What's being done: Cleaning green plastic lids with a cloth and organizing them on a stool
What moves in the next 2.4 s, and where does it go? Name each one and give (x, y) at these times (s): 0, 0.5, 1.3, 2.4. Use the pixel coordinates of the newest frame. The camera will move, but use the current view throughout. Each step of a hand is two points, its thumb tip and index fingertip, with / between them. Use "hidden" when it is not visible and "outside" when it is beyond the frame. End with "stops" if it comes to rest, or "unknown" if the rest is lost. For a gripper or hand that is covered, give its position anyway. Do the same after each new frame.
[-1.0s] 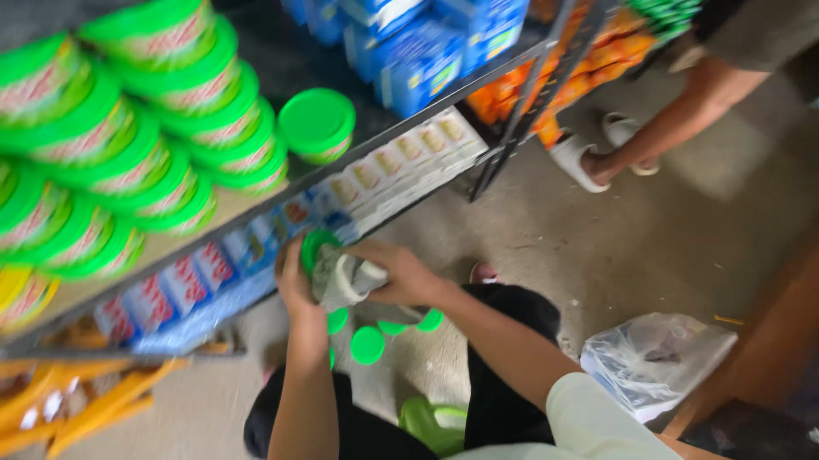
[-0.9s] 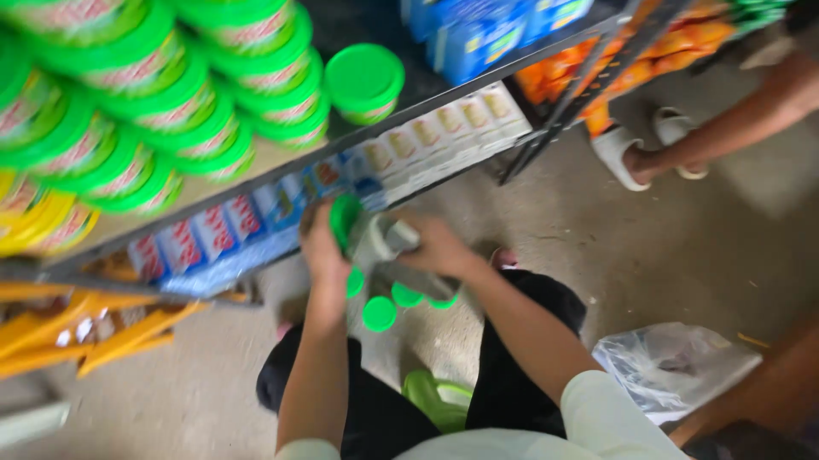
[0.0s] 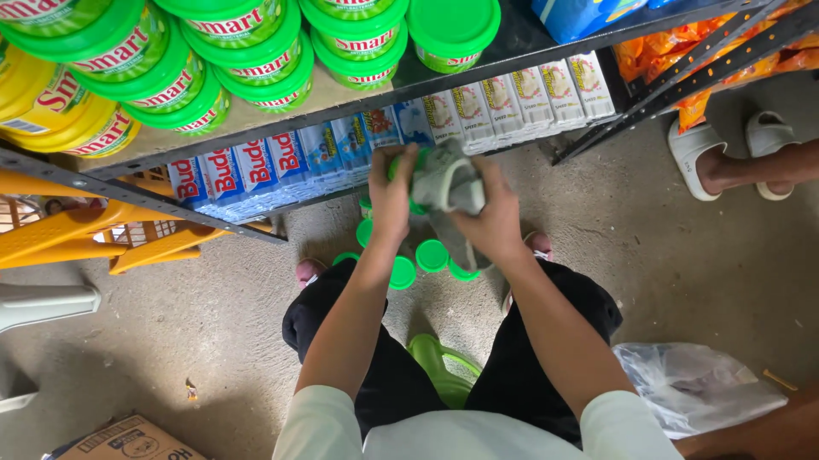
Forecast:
small tub with green lid: (412, 179) (420, 188) (427, 182) (433, 198)
gray cloth: (450, 194) (463, 210) (485, 181) (504, 173)
left hand: (415, 147)/(407, 151) (409, 149)/(410, 157) (432, 166)/(418, 149) (441, 205)/(426, 160)
right hand: (447, 202)/(472, 160) (451, 204)/(477, 167) (489, 147)/(500, 138) (520, 148)/(524, 139)

